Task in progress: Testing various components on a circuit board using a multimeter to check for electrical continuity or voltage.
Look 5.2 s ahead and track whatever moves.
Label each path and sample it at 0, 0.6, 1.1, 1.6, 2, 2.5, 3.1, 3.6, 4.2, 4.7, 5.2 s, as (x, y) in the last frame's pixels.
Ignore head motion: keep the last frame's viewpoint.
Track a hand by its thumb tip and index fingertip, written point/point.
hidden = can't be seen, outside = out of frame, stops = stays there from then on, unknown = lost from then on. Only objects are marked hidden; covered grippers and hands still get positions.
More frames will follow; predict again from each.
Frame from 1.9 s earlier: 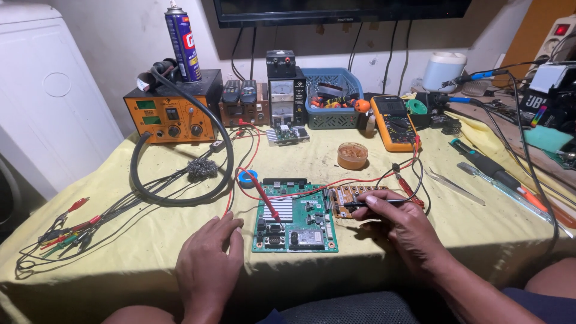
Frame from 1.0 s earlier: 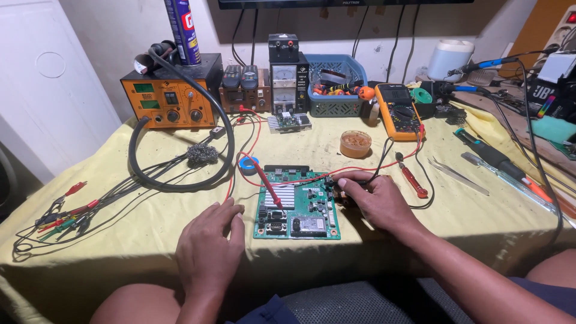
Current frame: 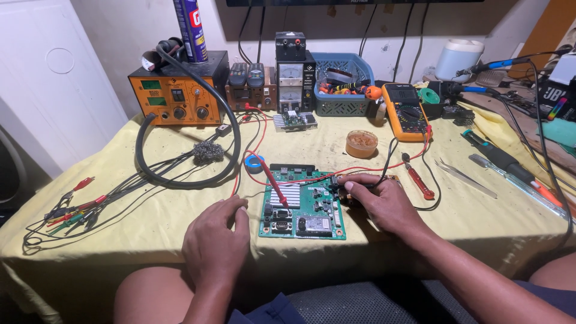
black multimeter probe: (349, 186) (339, 184) (338, 184) (337, 182) (339, 182) (339, 182) (340, 183) (340, 183) (339, 182) (336, 182) (333, 183)
right hand: (348, 183)/(337, 184) (335, 182)/(325, 182) (336, 183)/(327, 177) (335, 180)/(326, 179) (336, 180)/(328, 180) (337, 180)/(328, 181) (337, 181)/(328, 180) (338, 181)/(328, 181) (337, 180)/(326, 178) (332, 179)/(325, 180) (332, 183)/(324, 177)

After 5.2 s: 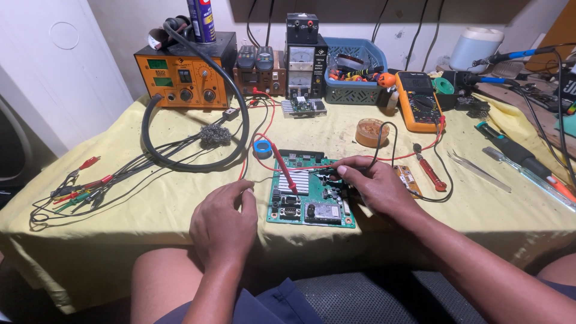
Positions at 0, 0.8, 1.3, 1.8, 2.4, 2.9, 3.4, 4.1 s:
black multimeter probe: (342, 170) (341, 170) (341, 171) (339, 170) (342, 156) (330, 163) stops
right hand: (342, 170)/(333, 164) (340, 169)/(332, 163) (341, 168)/(331, 162) (339, 168)/(330, 162) (337, 155)/(330, 148) (329, 160)/(320, 155) stops

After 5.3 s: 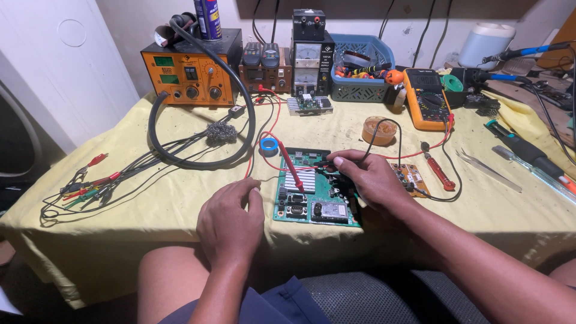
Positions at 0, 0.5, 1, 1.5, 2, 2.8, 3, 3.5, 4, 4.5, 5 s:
black multimeter probe: (338, 163) (338, 163) (339, 163) (359, 146) (415, 153) (415, 164) (413, 165) (406, 167) stops
red multimeter probe: (292, 167) (292, 167) (292, 167) (292, 167) (292, 167) (289, 157) (287, 144) (263, 151) (256, 152) stops
left hand: (254, 192)/(259, 187) (252, 191)/(259, 187) (253, 193)/(259, 187) (252, 193)/(259, 186) (250, 194)/(261, 188) (309, 170)/(304, 172) (305, 158)/(307, 157) (284, 157)/(282, 151) (281, 157)/(280, 155) (271, 156)/(271, 158) (268, 160)/(273, 162)
right hand: (338, 161)/(329, 155) (339, 161)/(329, 154) (341, 160)/(331, 154) (363, 143)/(352, 138) (416, 152)/(411, 146) (408, 166)/(395, 157) (407, 167)/(394, 156) (405, 169)/(395, 156) stops

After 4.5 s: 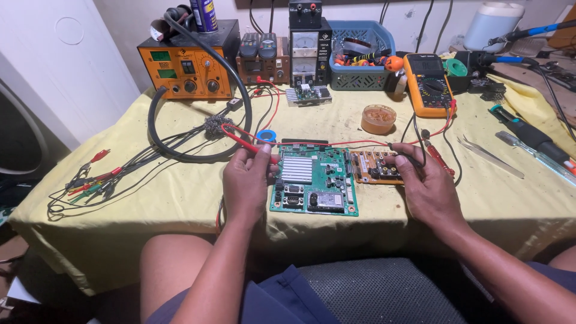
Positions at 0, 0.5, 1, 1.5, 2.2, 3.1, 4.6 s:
red multimeter probe: (248, 145) (251, 146) (266, 148) (271, 147) stops
left hand: (268, 147)/(269, 149) (265, 151)/(270, 153) (276, 155)/(281, 156) (279, 156)/(283, 156) (277, 155)/(282, 155) (277, 155)/(282, 158) (280, 157)/(283, 154)

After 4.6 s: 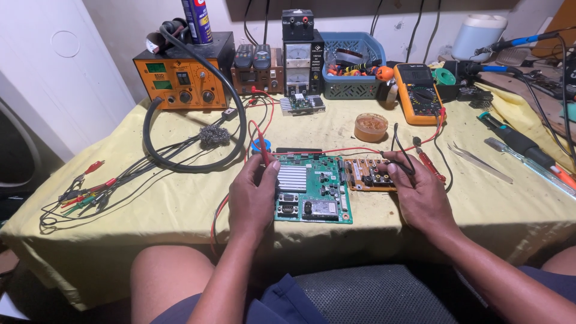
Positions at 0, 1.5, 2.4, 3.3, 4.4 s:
black multimeter probe: (397, 163) (397, 164) (395, 164) (386, 170) (374, 171)
red multimeter probe: (265, 156) (262, 153) (264, 158) (280, 144) (282, 172)
left hand: (274, 164)/(278, 161) (273, 163)/(276, 165) (272, 163)/(277, 172) (294, 148)/(294, 147) (297, 169)/(304, 158)
right hand: (393, 165)/(383, 153) (390, 166)/(381, 154) (389, 165)/(383, 153) (390, 173)/(382, 155) (378, 176)/(369, 156)

